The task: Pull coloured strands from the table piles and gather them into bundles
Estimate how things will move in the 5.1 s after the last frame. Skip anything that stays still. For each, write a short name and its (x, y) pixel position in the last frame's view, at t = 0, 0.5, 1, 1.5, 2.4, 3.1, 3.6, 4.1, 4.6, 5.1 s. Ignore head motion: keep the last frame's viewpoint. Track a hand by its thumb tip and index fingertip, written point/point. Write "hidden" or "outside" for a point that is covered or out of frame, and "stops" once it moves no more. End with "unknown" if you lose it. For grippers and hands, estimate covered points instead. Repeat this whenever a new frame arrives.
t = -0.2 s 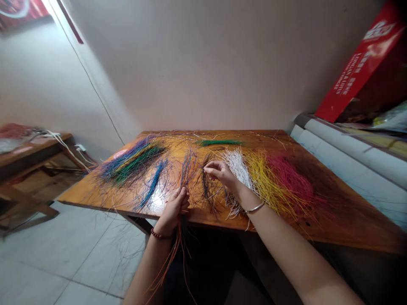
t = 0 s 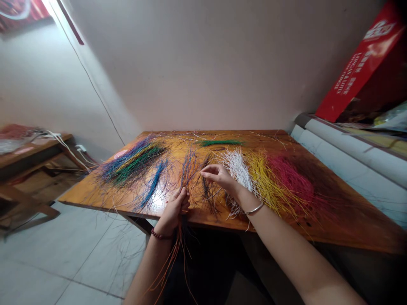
bundle of blue and orange strands: (183, 192) (184, 192) (180, 191) (180, 191) (182, 192) (190, 198) (180, 194) (190, 176) (209, 168) (210, 170)
single blue strand: hidden hidden hidden hidden (195, 127) (154, 173) hidden hidden hidden hidden
left hand: (187, 188)/(187, 196) (187, 189)/(186, 196) (185, 187)/(184, 195) (183, 187)/(183, 196) (184, 190)/(189, 197) (193, 193)/(200, 196) (182, 189)/(189, 195) (196, 179)/(198, 180) (211, 178)/(208, 167) (196, 181)/(196, 173)
right hand: (201, 175)/(200, 175) (201, 173)/(199, 172) (201, 172)/(200, 173) (206, 166)/(207, 165) (205, 113)/(207, 112) (150, 163)/(153, 162) (153, 153)/(157, 159) (194, 177)/(187, 174) (202, 165)/(199, 171) (207, 160)/(210, 163)

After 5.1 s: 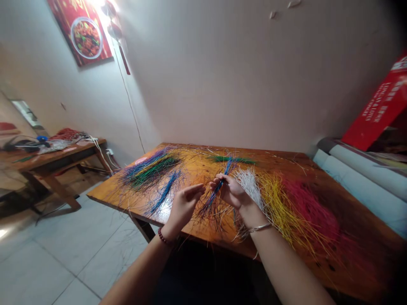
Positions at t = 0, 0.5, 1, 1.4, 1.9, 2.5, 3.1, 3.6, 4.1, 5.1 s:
bundle of blue and orange strands: (220, 185) (222, 186) (214, 191) (213, 193) (213, 193) (212, 193) (213, 195) (213, 196) (217, 194) (217, 193)
left hand: (205, 193)/(206, 186) (183, 185)/(179, 178) (186, 181)/(180, 170) (203, 175)/(198, 165) (201, 175)/(199, 168) (196, 176)/(196, 171) (197, 195)/(199, 196) (174, 183)/(174, 185) (176, 172)/(174, 174) (209, 198)/(208, 204)
right hand: (218, 175)/(221, 178) (225, 169)/(224, 180) (209, 190)/(206, 182) (208, 189)/(200, 191) (204, 195)/(198, 198) (201, 197)/(203, 202) (201, 197)/(205, 201) (202, 196)/(205, 199) (208, 191)/(206, 195) (206, 189)/(204, 193)

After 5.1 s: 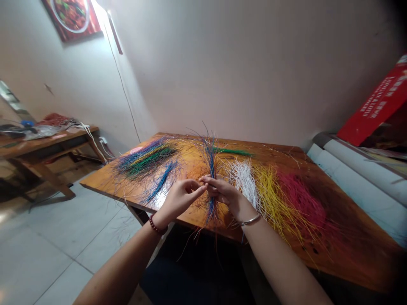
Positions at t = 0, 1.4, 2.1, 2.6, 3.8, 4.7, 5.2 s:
bundle of blue and orange strands: (213, 183) (217, 182) (221, 178) (220, 178) (219, 179) (310, 231) (349, 271)
left hand: (206, 188)/(204, 194) (143, 171)/(145, 172) (138, 184)/(140, 180) (121, 189)/(122, 183) (112, 187)/(117, 185) (138, 197)/(141, 197) (199, 198)/(204, 202)
right hand: (203, 179)/(201, 183) (213, 176)/(216, 182) (219, 173)/(222, 180) (219, 171)/(222, 178) (219, 172)/(222, 179) (308, 232)/(313, 246) unknown

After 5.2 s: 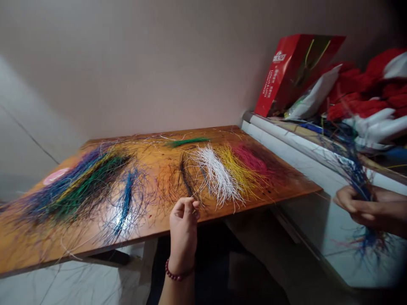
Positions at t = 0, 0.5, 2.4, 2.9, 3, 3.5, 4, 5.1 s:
bundle of blue and orange strands: (311, 195) (329, 207) hidden hidden hidden (359, 178) (311, 185) (303, 194)
left hand: (190, 199)/(194, 201) (198, 198)/(201, 198) (195, 198)/(202, 194) (196, 199)/(202, 195) (199, 200)/(205, 196) (217, 202)/(223, 194) (221, 209)/(223, 200) (215, 206)/(220, 191)

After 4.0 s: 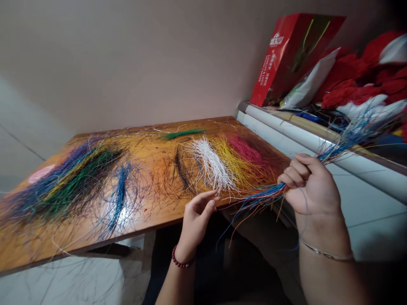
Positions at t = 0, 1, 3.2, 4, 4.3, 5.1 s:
bundle of blue and orange strands: (304, 173) (296, 183) (329, 179) (313, 184) (311, 186) (320, 187)
left hand: (215, 201)/(217, 192) (210, 198)/(214, 183) (170, 165)/(168, 163) (159, 157)/(159, 164) (200, 215)/(203, 201) (149, 205)/(149, 204)
right hand: (292, 156)/(311, 172) (287, 177)/(304, 185) (334, 173)/(341, 180) (321, 178)/(323, 186) (319, 177)/(322, 186) (328, 183)/(332, 190)

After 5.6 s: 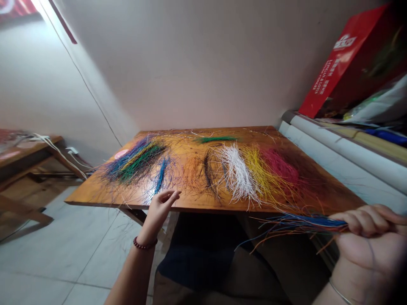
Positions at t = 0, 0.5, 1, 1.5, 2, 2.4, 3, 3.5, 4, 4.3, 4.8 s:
bundle of blue and orange strands: (388, 229) outside outside outside (376, 233) (361, 227) (348, 224) (342, 222) (339, 222) (338, 221) (345, 222)
left hand: (180, 193)/(181, 194) (262, 175)/(261, 181) (275, 170)/(277, 173) (272, 225)/(276, 211) (275, 228)/(283, 234) (265, 219)/(275, 212) (285, 245)/(286, 228) (279, 229)/(282, 241) (273, 220)/(265, 236) (262, 215)/(259, 232) (243, 218)/(234, 230)

